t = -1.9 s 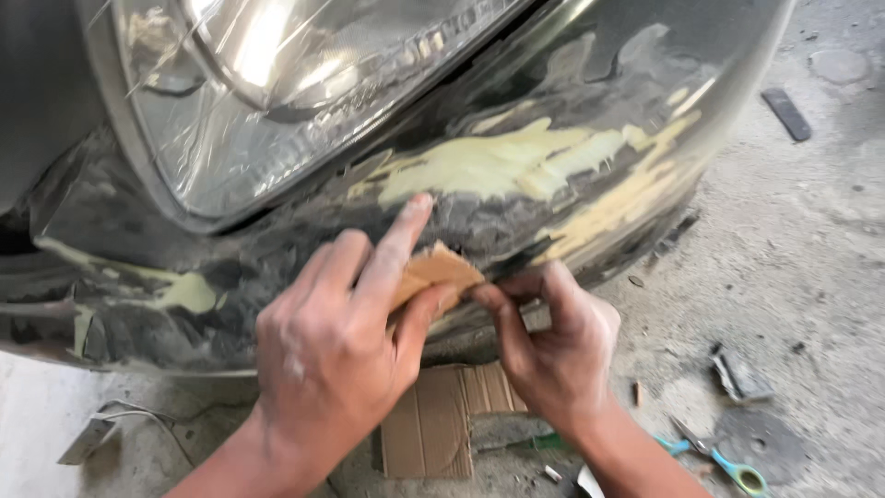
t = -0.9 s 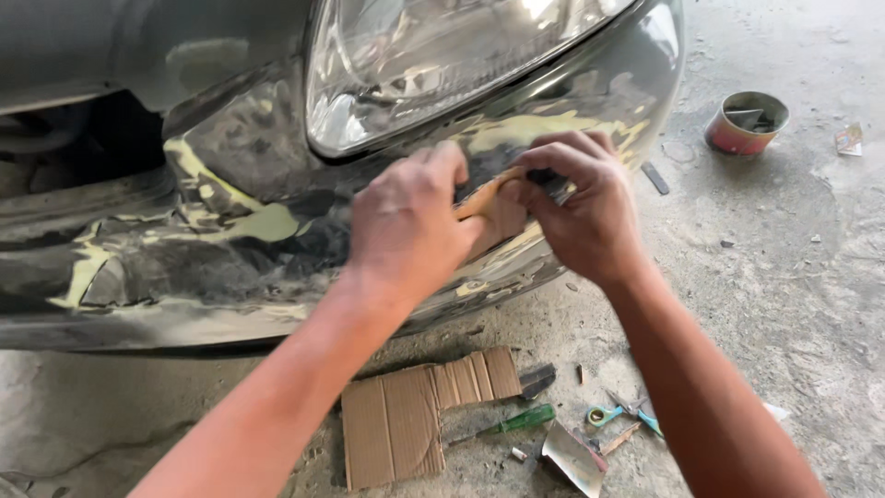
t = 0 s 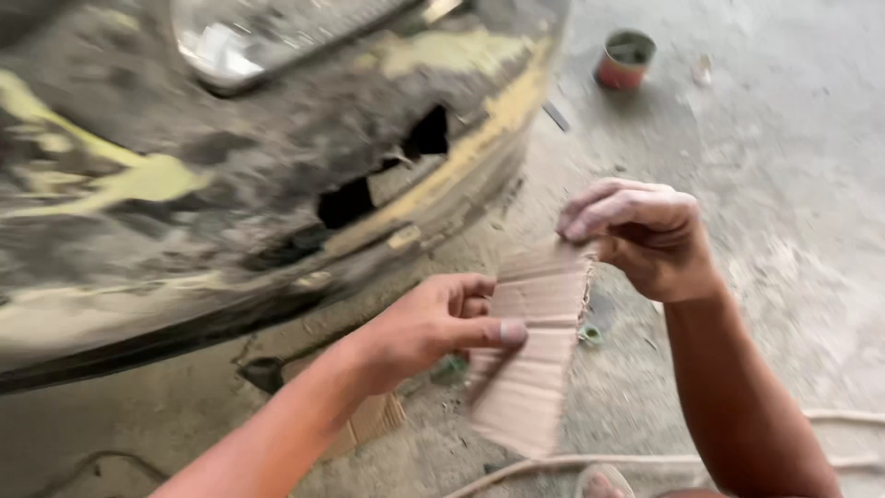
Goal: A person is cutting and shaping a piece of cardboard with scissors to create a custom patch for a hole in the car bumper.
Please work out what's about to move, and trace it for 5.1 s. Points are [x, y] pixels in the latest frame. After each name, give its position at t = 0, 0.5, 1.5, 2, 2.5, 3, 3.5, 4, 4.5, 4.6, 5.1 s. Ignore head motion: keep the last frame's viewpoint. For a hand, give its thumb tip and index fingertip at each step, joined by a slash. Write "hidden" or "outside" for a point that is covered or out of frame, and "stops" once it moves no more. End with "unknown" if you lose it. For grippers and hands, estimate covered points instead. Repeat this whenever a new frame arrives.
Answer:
small brown cardboard piece: [532, 346] [522, 334] [482, 321] [474, 325] [463, 323] [450, 315] [454, 312] [464, 316] [467, 320] [470, 319] [491, 328]
blue-handled scissors: [589, 333] [589, 333] [589, 333] [541, 332] [555, 341] [530, 379] [531, 376] [534, 378] [538, 382] [538, 383] [552, 381]
left hand: [519, 335]/[533, 308] [518, 342]/[520, 332] [479, 332]/[467, 311] [468, 332]/[460, 320] [471, 333]/[465, 324] [459, 327]/[453, 312] [478, 326]/[472, 316] [487, 331]/[484, 325] [490, 335]/[490, 326] [493, 336]/[490, 326] [520, 341]/[510, 336]
right hand: [591, 247]/[572, 238] [556, 350]/[571, 333] [538, 347]/[563, 320] [545, 338]/[543, 331] [548, 367]/[538, 344] [540, 405]/[509, 391] [538, 401]/[508, 388] [542, 405]/[511, 389] [532, 413]/[516, 393] [532, 413]/[517, 390] [538, 406]/[523, 392]

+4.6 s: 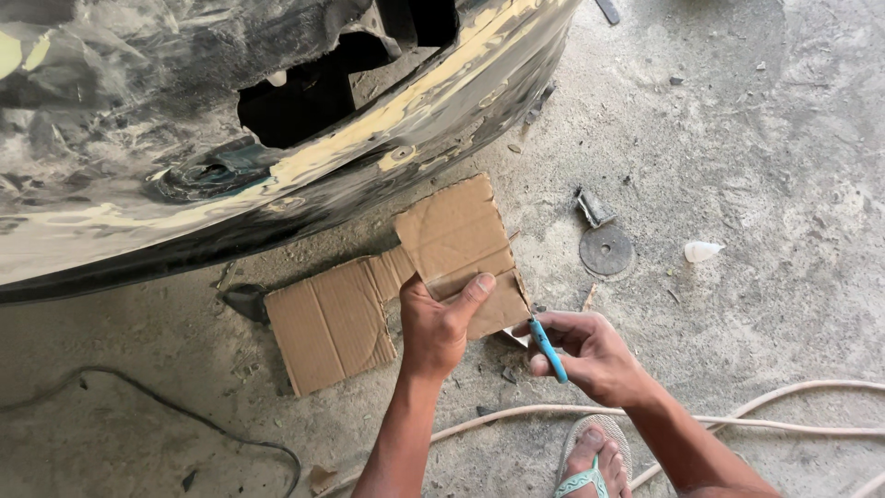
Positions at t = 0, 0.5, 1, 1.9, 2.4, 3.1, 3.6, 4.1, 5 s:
small brown cardboard piece: [462, 256] [488, 266] [491, 271] [516, 286] [522, 287] [535, 297] [527, 289] [525, 291] [526, 325]
blue-handled scissors: [541, 336] [557, 339] [555, 336] [579, 330] [587, 328] [596, 316] [584, 335] [582, 327] [564, 337]
left hand: [490, 279]/[487, 265] [524, 285]/[511, 277] [534, 291]/[522, 283] [548, 301]/[536, 293] [550, 307]/[542, 294] [567, 317]/[558, 308] [531, 286]/[533, 285] [534, 283]/[529, 292] [542, 286]/[533, 270]
right hand: [529, 369]/[513, 337] [537, 366]/[521, 343] [531, 360]/[528, 348] [554, 348]/[529, 323] [560, 344]/[539, 327] [563, 334]/[546, 321] [583, 357]/[530, 307] [552, 340]/[545, 335] [555, 362]/[539, 338]

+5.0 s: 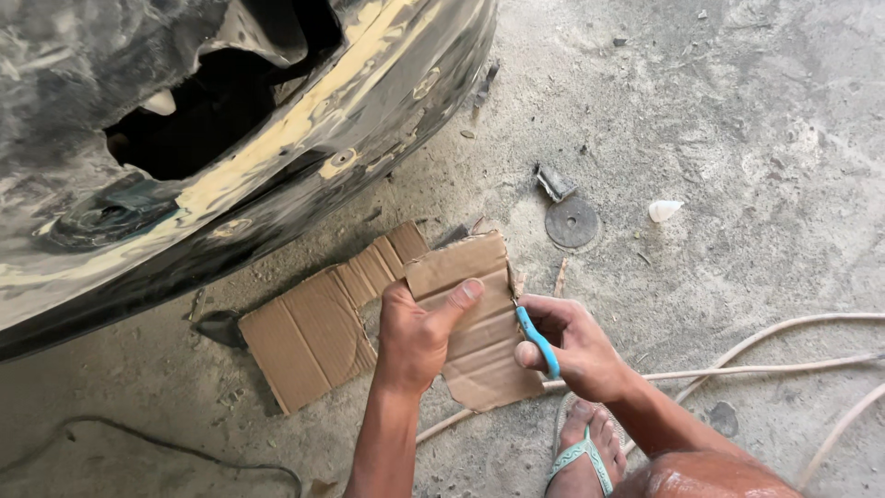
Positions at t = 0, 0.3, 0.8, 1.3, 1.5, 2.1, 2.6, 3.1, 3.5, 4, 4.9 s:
small brown cardboard piece: [477, 322] [477, 326] [481, 327] [483, 329] [489, 333] [494, 344] [483, 351] [468, 340] [456, 326] [288, 142] [187, 63]
blue-handled scissors: [527, 325] [528, 325] [526, 321] [524, 310] [525, 306] [531, 297] [530, 303] [548, 285] [567, 266] stops
left hand: [487, 281]/[479, 265] [489, 288]/[481, 267] [493, 288]/[486, 269] [487, 290]/[488, 281] [504, 296]/[497, 283] [508, 303]/[501, 286] [504, 306]/[496, 293] [486, 299]/[480, 282] [449, 291]/[455, 256] [97, 237]/[136, 207] [69, 128]/[19, 116]
right hand: [517, 352]/[503, 330] [507, 353]/[492, 326] [509, 341]/[499, 325] [515, 332]/[492, 318] [499, 328]/[496, 319] [501, 309]/[491, 306] [515, 321]/[492, 315] [521, 305]/[518, 268] [586, 273]/[600, 239] [395, 77]/[355, 51] outside

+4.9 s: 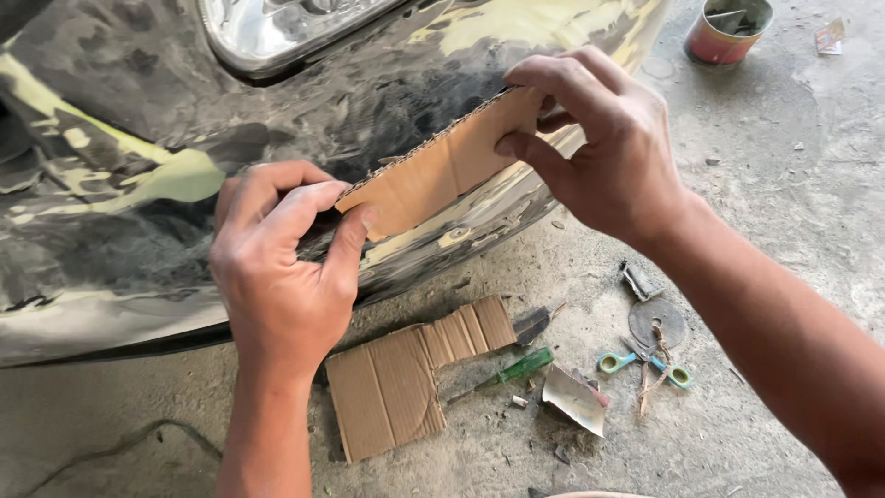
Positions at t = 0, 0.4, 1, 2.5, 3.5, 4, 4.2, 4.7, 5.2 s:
small brown cardboard piece: [440, 166] [441, 157] [433, 141] [440, 144] [704, 415] [714, 427] [655, 386] [638, 319] [609, 269]
left hand: [366, 199]/[344, 189] [394, 192]/[367, 167] [354, 160]/[340, 163] [254, 166]/[292, 189] [698, 324]/[697, 323] [685, 362]/[679, 351] [615, 335]/[615, 325] [584, 318]/[573, 307] [569, 309]/[556, 304]
right hand: [501, 128]/[509, 80] [504, 133]/[513, 63] [491, 145]/[517, 74] [562, 133]/[559, 128] [805, 362]/[762, 360] [735, 341]/[705, 323] [704, 344]/[688, 331] [674, 378]/[687, 355] [681, 380]/[684, 359]

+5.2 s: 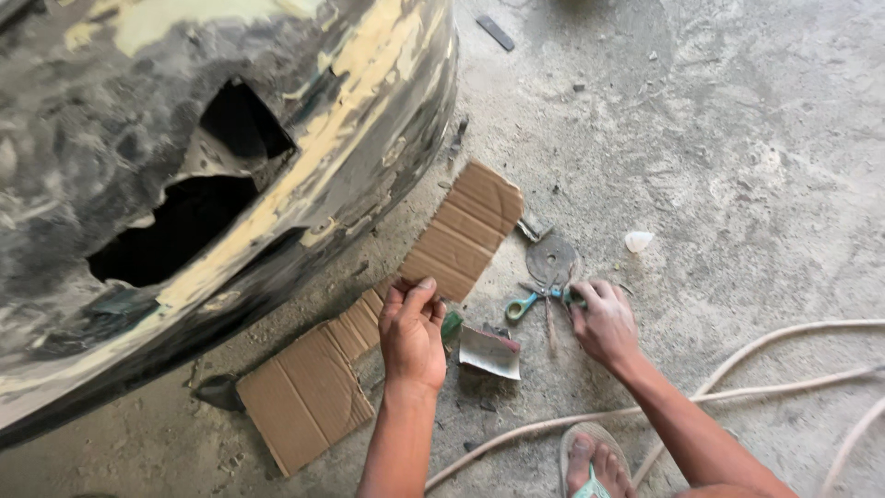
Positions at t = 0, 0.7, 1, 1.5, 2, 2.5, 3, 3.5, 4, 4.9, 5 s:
small brown cardboard piece: [463, 231] [454, 226] [431, 229] [454, 225] [447, 226] [437, 229] [465, 218] [477, 225] [480, 225] [490, 252] [488, 250]
blue-handled scissors: [542, 295] [553, 309] [545, 307] [542, 302] [531, 308] [546, 300] [514, 364] [502, 346] [492, 347] [504, 358] [506, 361]
left hand: [432, 281]/[419, 279] [450, 282]/[426, 275] [450, 289]/[426, 281] [443, 283]/[440, 283] [448, 283]/[442, 283] [450, 290]/[447, 289] [477, 288]/[476, 292] [490, 292]/[490, 297] [486, 292]/[489, 298] [490, 298]/[489, 312] [494, 299]/[494, 315]
right hand: [572, 309]/[572, 290] [567, 301]/[558, 274] [564, 324]/[558, 286] [566, 305]/[563, 296] [554, 324]/[549, 299] [553, 315]/[556, 287] [526, 392]/[501, 347] [513, 365]/[486, 326] [505, 369]/[494, 347] [512, 382]/[505, 357] [511, 381]/[506, 354]

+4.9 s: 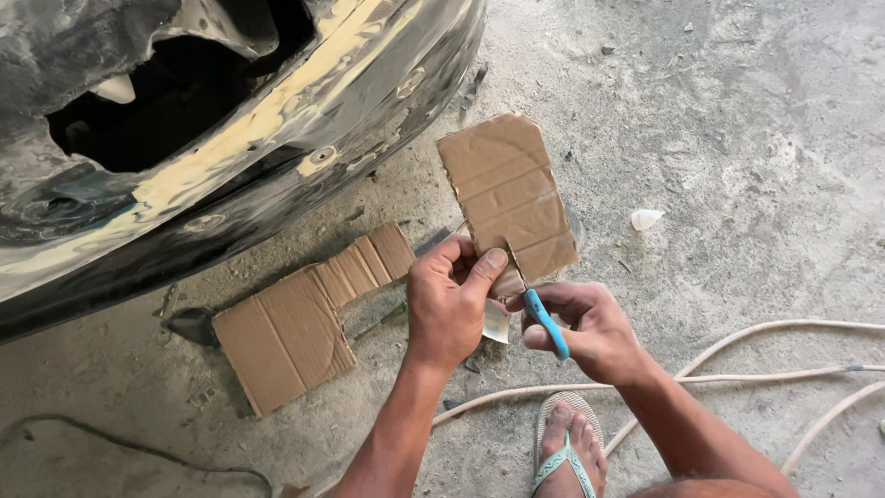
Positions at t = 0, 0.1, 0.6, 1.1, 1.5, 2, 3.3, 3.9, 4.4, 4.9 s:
small brown cardboard piece: [507, 202] [506, 200] [497, 211] [499, 226] [510, 234] [509, 235] [539, 240] [554, 251] [555, 245] [561, 253]
blue-handled scissors: [535, 304] [537, 308] [536, 311] [519, 325] [532, 340] [533, 338] [552, 330] [564, 335] [567, 323] [571, 328]
left hand: [502, 252]/[498, 267] [506, 254]/[503, 270] [504, 258]/[501, 269] [487, 250]/[483, 268] [497, 254]/[490, 280] [498, 256]/[491, 279] [508, 254]/[511, 294] [531, 268]/[523, 306] [534, 265]/[523, 312] [537, 274]/[523, 326]
right hand: [517, 340]/[509, 316] [515, 340]/[510, 313] [506, 335]/[504, 310] [501, 346]/[526, 298] [511, 353]/[506, 328] [513, 352]/[532, 325] [530, 354]/[518, 322] [538, 360]/[529, 325] [546, 345]/[534, 324] [548, 349]/[540, 328]

